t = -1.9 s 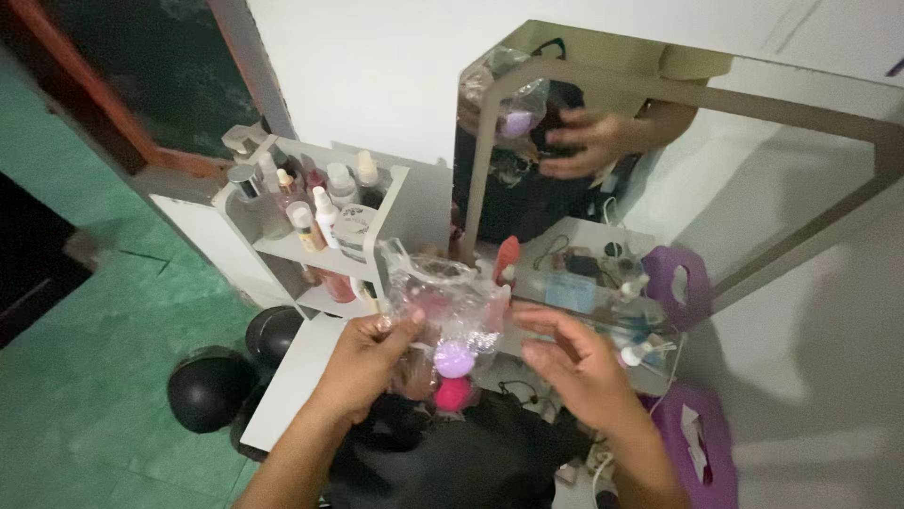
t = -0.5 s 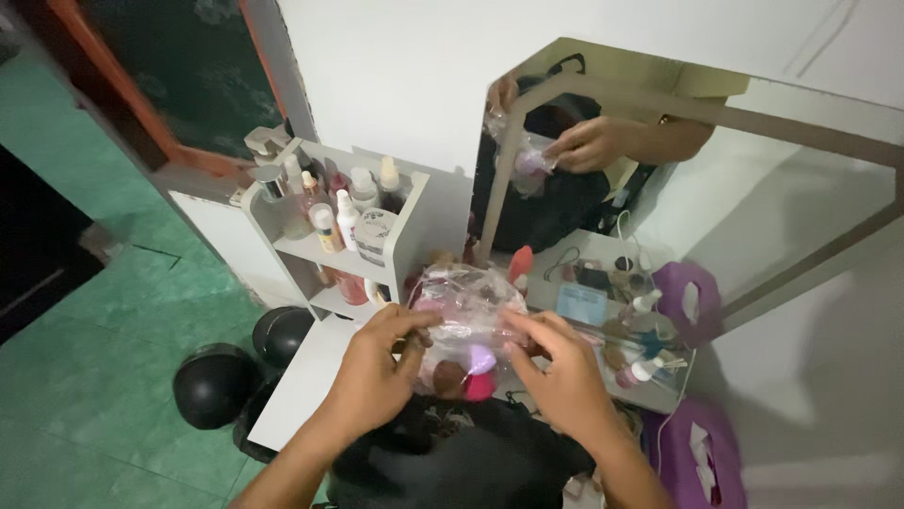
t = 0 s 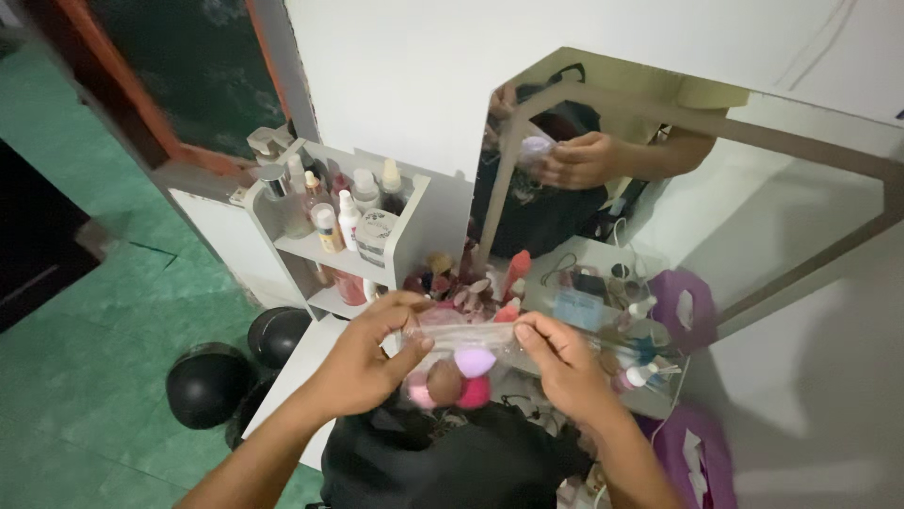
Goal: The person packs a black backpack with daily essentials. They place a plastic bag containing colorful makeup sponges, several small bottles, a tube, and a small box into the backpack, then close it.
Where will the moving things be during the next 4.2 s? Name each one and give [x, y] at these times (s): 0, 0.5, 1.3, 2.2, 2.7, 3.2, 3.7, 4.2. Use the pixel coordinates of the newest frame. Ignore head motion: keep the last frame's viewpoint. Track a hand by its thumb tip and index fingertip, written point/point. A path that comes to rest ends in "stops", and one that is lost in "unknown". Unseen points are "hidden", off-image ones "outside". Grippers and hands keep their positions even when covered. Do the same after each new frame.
clear plastic bag of colorful makeup sponges: [458, 362] [457, 370] [453, 368] [482, 388] [536, 362] [544, 356] [544, 359] [556, 358]
black backpack: [449, 458] [449, 458] [449, 458] [449, 458] [469, 459] [473, 448] [479, 453] [478, 468]
left hand: [426, 342]/[415, 337] [418, 316]/[410, 329] [411, 312]/[409, 321] [453, 414]/[462, 374] [437, 448]/[451, 412] [430, 466]/[448, 406] [445, 460]/[460, 409] [438, 489]/[455, 446]
right hand: [517, 326]/[508, 335] [511, 325]/[499, 335] [471, 419]/[473, 329] [498, 419]/[499, 355] [525, 390]/[555, 334] [543, 383]/[559, 328] [545, 383]/[555, 328] [558, 386]/[571, 333]

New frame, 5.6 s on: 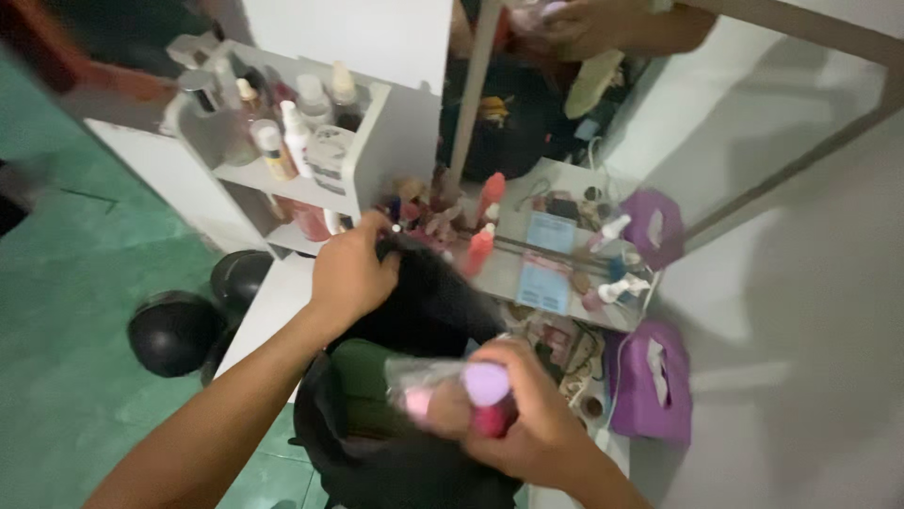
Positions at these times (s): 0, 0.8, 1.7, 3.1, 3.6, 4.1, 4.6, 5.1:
clear plastic bag of colorful makeup sponges: [455, 399] [462, 335] [441, 329] [432, 339] hidden hidden hidden hidden
left hand: [396, 255]/[385, 228] [402, 405]/[419, 376] [403, 370]/[393, 326] [393, 316]/[378, 238] [358, 352]/[350, 336] [358, 335]/[369, 317] [371, 310]/[345, 292] [385, 374]/[373, 373]
right hand: [468, 431]/[475, 357] [458, 366]/[485, 322] [443, 351]/[452, 305] [476, 368]/[450, 320] [484, 323]/[495, 276] [464, 368]/[455, 319] [447, 444]/[476, 411] [460, 450]/[433, 418]

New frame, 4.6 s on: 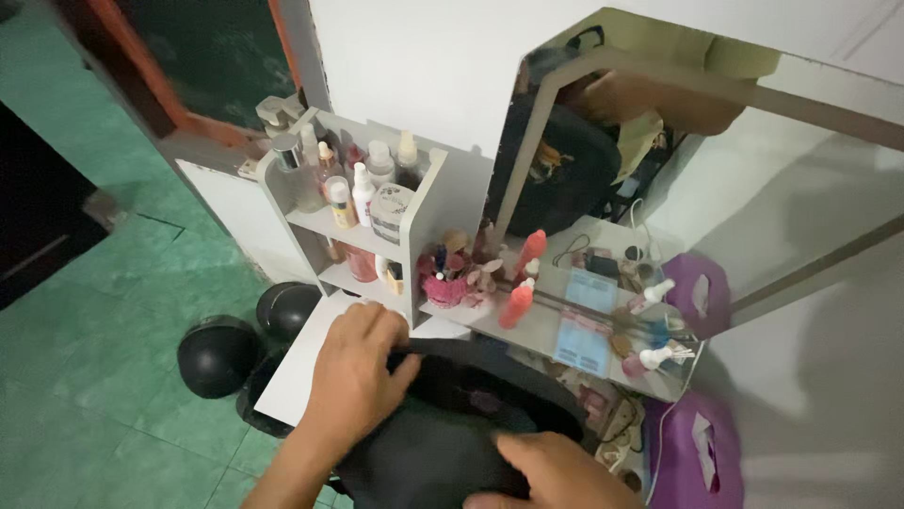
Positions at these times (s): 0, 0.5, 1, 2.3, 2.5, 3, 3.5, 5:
black backpack: [452, 431] [465, 438] [461, 441] [353, 420] [357, 422] [362, 414] [365, 413] [370, 410]
left hand: [420, 361]/[399, 343] [429, 428]/[417, 425] [441, 347]/[439, 341] [285, 341]/[295, 345] [294, 351]/[298, 353] [307, 341]/[316, 337] [316, 340]/[323, 339] [324, 340]/[329, 350]
right hand: [485, 508]/[513, 475] outside/[471, 478] [559, 442]/[549, 412] [512, 485]/[515, 458] [501, 496]/[515, 460] [506, 486]/[520, 470] [506, 474]/[511, 458] [515, 443]/[531, 420]

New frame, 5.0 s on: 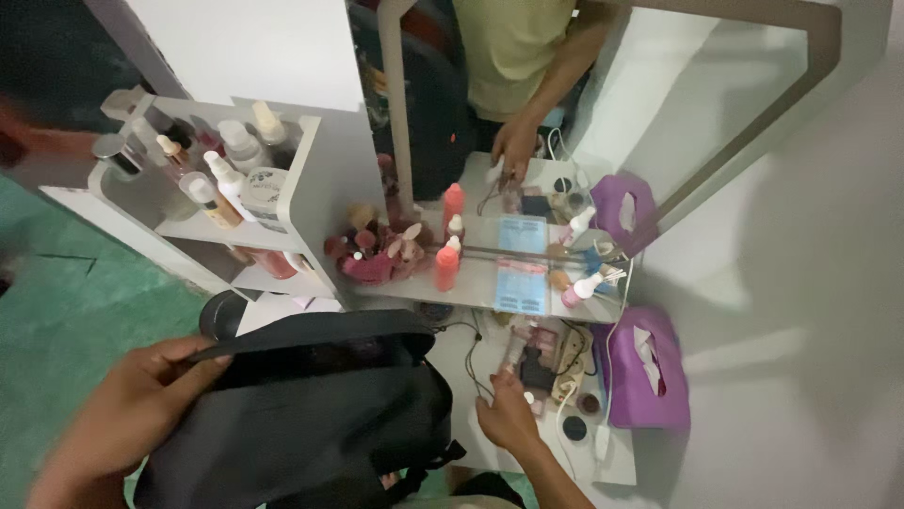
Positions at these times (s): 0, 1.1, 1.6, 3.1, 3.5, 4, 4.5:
black backpack: [299, 416] [350, 406] [353, 427] [320, 428] [322, 422] [337, 406] [341, 398]
peach cosmetic tube: [510, 356] [523, 317] [519, 306] [454, 342] [565, 357] [487, 395] [510, 369]
left hand: [226, 358]/[239, 366] [303, 338]/[292, 379] [315, 364]/[291, 403] outside/[309, 346] [287, 504]/[335, 383] [278, 484]/[330, 390] [286, 468]/[329, 392]
right hand: [480, 401]/[492, 375] [544, 361]/[535, 341] [545, 360]/[547, 340] [510, 365]/[510, 346] [594, 333]/[598, 328] [477, 387]/[500, 387] [496, 400]/[497, 366]

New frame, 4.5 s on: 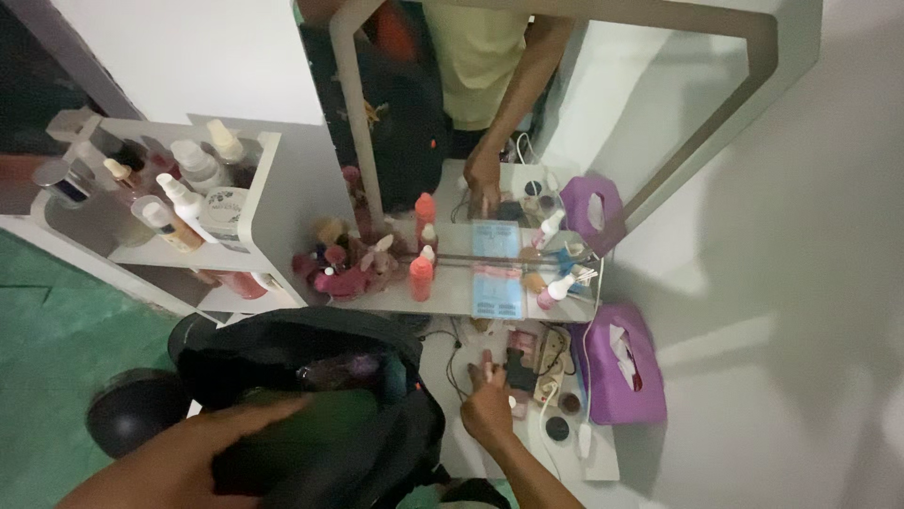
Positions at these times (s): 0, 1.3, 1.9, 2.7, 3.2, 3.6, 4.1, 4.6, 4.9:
black backpack: [314, 413] [298, 425] [307, 445] [270, 468] [250, 470] [268, 449] [219, 458] [289, 453] [293, 447]
peach cosmetic tube: [487, 368] [478, 392] stops
small white and pink spray bottle: [557, 290] [557, 290] [563, 300] [449, 308] [415, 364] [332, 404] [233, 424] [314, 413] [344, 408]
left hand: [259, 490]/[301, 407] [228, 404]/[242, 333] [259, 432]/[264, 409] [219, 449]/[221, 399] [175, 391]/[141, 359] outside/[218, 364] outside/[186, 383] outside/[278, 419] outside/[260, 410]
right hand: [476, 400]/[475, 366] [526, 323]/[541, 302] [547, 299]/[565, 295] [447, 316]/[452, 298] [434, 379]/[424, 343] [369, 410]/[355, 374] [299, 414]/[258, 395] [393, 394]/[395, 380] [396, 394]/[396, 380]

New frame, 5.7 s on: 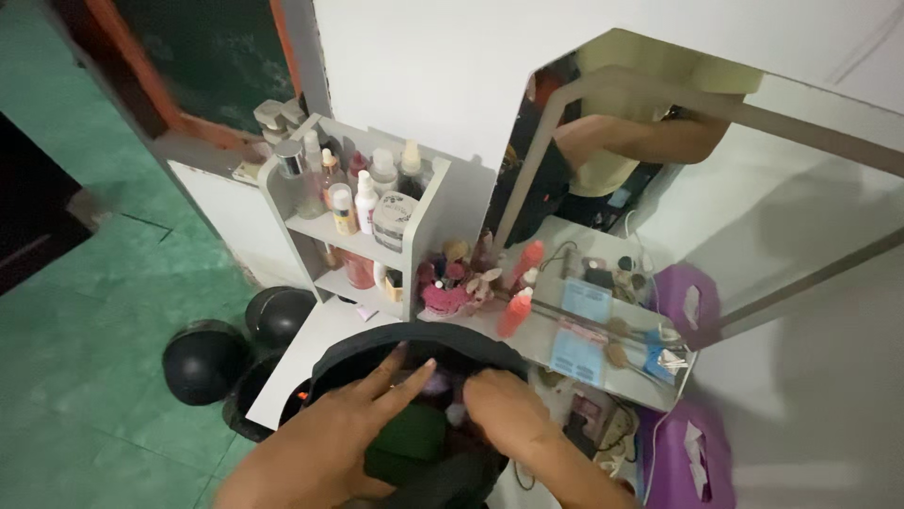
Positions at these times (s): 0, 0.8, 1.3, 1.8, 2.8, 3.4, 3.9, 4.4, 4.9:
black backpack: [412, 421] [432, 418] [427, 422] [438, 411] [420, 431] stops
small white and pink spray bottle: [456, 411] [478, 417] [478, 417] [478, 417] hidden hidden hidden hidden hidden
red spray bottle with clear cap: hidden hidden [529, 287] [572, 331] [447, 358] [456, 351] [449, 364] stops
left hand: [380, 506]/[433, 363] [434, 435]/[433, 345] [400, 437]/[396, 363] [407, 416]/[405, 350] [430, 421]/[422, 340] [433, 411]/[432, 329] [427, 418]/[436, 327] [436, 426]/[438, 336] [443, 430]/[435, 337]
right hand: [486, 414]/[486, 411] [552, 378]/[541, 381] [534, 304]/[524, 285] [607, 327]/[603, 322] [502, 324]/[499, 313] [502, 318]/[489, 287] [497, 342]/[482, 313] [489, 329]/[474, 298] [488, 328]/[470, 299]

